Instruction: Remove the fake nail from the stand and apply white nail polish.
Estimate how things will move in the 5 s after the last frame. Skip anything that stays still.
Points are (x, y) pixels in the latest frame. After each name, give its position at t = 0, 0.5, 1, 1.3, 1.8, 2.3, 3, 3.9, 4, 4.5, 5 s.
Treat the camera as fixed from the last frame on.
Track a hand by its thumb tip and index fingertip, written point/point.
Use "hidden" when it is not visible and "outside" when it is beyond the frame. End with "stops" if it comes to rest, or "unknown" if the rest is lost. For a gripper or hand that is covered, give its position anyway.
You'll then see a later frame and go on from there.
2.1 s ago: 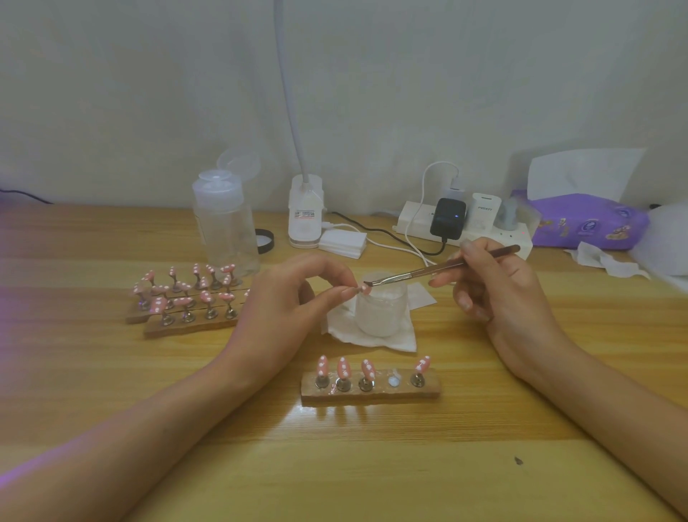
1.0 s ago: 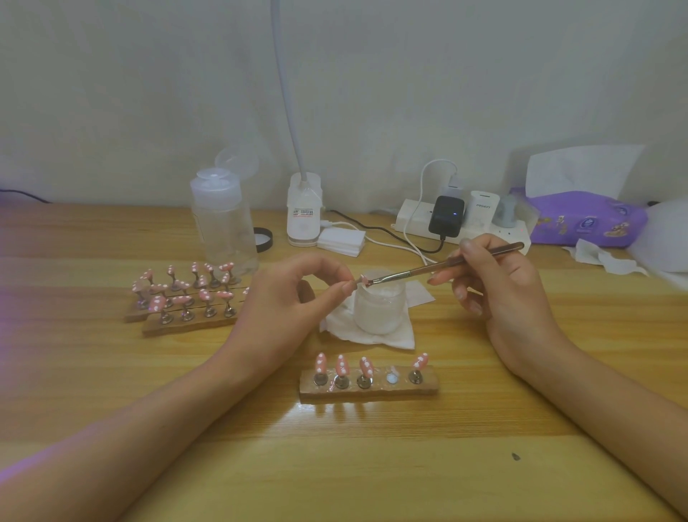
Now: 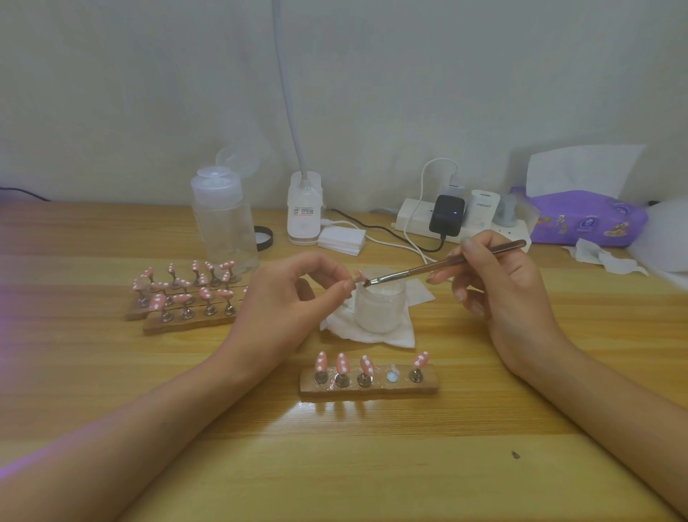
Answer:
brown-handled nail brush: (445, 263) (446, 264) (448, 261) (453, 263) (457, 263) stops
pink polka-dot fake nail on metal peg: (359, 280) (360, 280) (361, 280) (361, 277) (337, 260) (402, 297) (398, 371) hidden hidden hidden hidden
pink polka-dot fake nail on metal peg: (421, 360) (421, 360) (421, 360) (421, 360) (421, 360) (421, 360) (421, 360) (421, 360) (421, 360) (401, 321) (381, 281)
left hand: (352, 285)/(350, 289) (351, 286)/(352, 287) (353, 288)/(353, 287) (349, 279)/(348, 283) (342, 263)/(337, 262) (409, 315)/(408, 302) (411, 377)/(412, 381) (430, 371)/(418, 360) (426, 371)/(414, 361) (433, 358)/(419, 364) (399, 360)/(432, 369)
right hand: (463, 234)/(460, 257) (464, 237)/(458, 256) (466, 234)/(461, 255) (473, 238)/(466, 257) stops

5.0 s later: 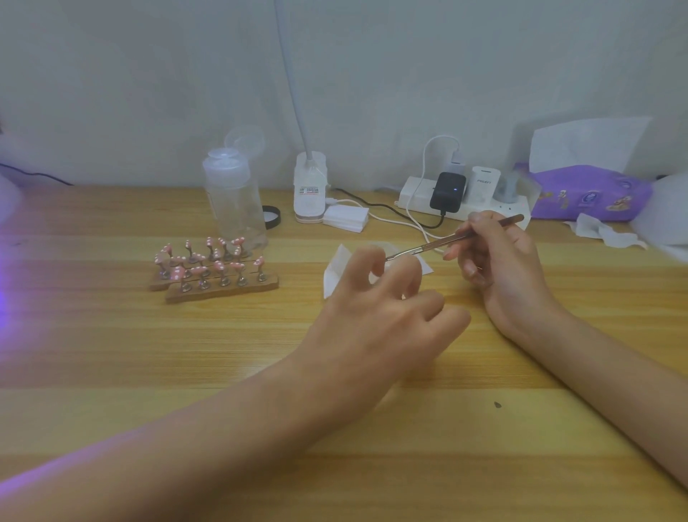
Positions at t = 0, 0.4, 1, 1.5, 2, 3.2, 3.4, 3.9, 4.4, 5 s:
brown-handled nail brush: (454, 238) (463, 221) (497, 245) (429, 297) (430, 298) (435, 223) (427, 233) (434, 229) (436, 229) (449, 233)
pink polka-dot fake nail on metal peg: (377, 251) (361, 220) (320, 257) (319, 299) (320, 303) (349, 239) (353, 243) (357, 249) (361, 249) (362, 254)
left hand: (395, 324)/(424, 330) (372, 225)/(367, 195) (333, 266)/(329, 268) (325, 305)/(320, 308) (326, 307)/(319, 313) (351, 243)/(347, 245) (354, 248)/(352, 248) (356, 256)/(351, 249) (354, 257)/(349, 257) (352, 260)/(351, 260)
right hand: (471, 212)/(465, 233) (491, 196)/(476, 209) (464, 257)/(444, 259) (387, 348)/(413, 328) (388, 346)/(416, 328) (430, 196)/(445, 216) (417, 210)/(430, 228) (433, 199)/(443, 217) (441, 195)/(455, 217) (465, 211)/(467, 228)

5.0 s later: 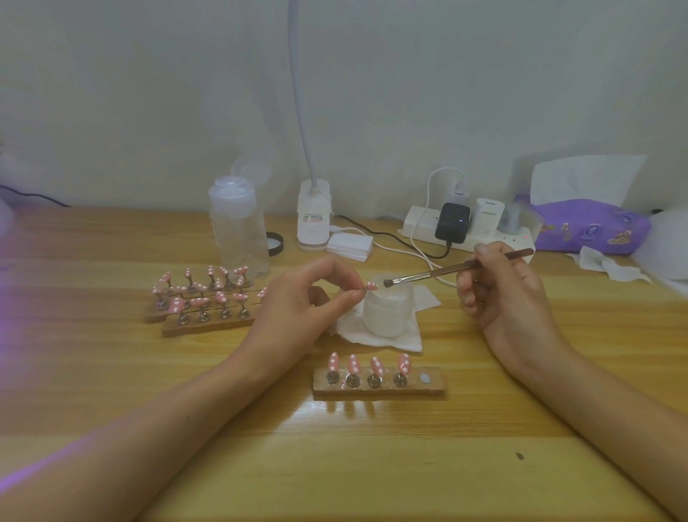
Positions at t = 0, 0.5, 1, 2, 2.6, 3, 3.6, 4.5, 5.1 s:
brown-handled nail brush: (459, 267) (453, 267) (452, 269) (451, 266) (456, 263) (443, 268) (447, 269) stops
right hand: (475, 244)/(479, 262) (468, 242)/(469, 261) (467, 243)/(466, 264) (470, 241)/(468, 261) (475, 243)/(475, 260) (461, 241)/(465, 261) (461, 245)/(466, 263) (469, 245)/(472, 262) (469, 245)/(472, 262)

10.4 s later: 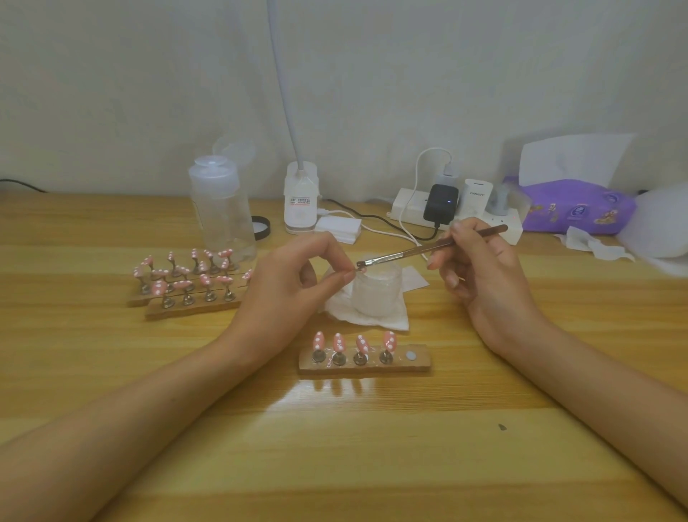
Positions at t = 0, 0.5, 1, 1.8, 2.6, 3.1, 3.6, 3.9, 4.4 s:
brown-handled nail brush: (432, 246) (440, 242) (439, 248) (460, 242) (496, 241) (446, 248) stops
right hand: (453, 220)/(449, 239) (457, 218)/(456, 237) (455, 223)/(453, 241) (479, 211)/(476, 234) (510, 224)/(516, 218) (468, 217)/(480, 243) stops

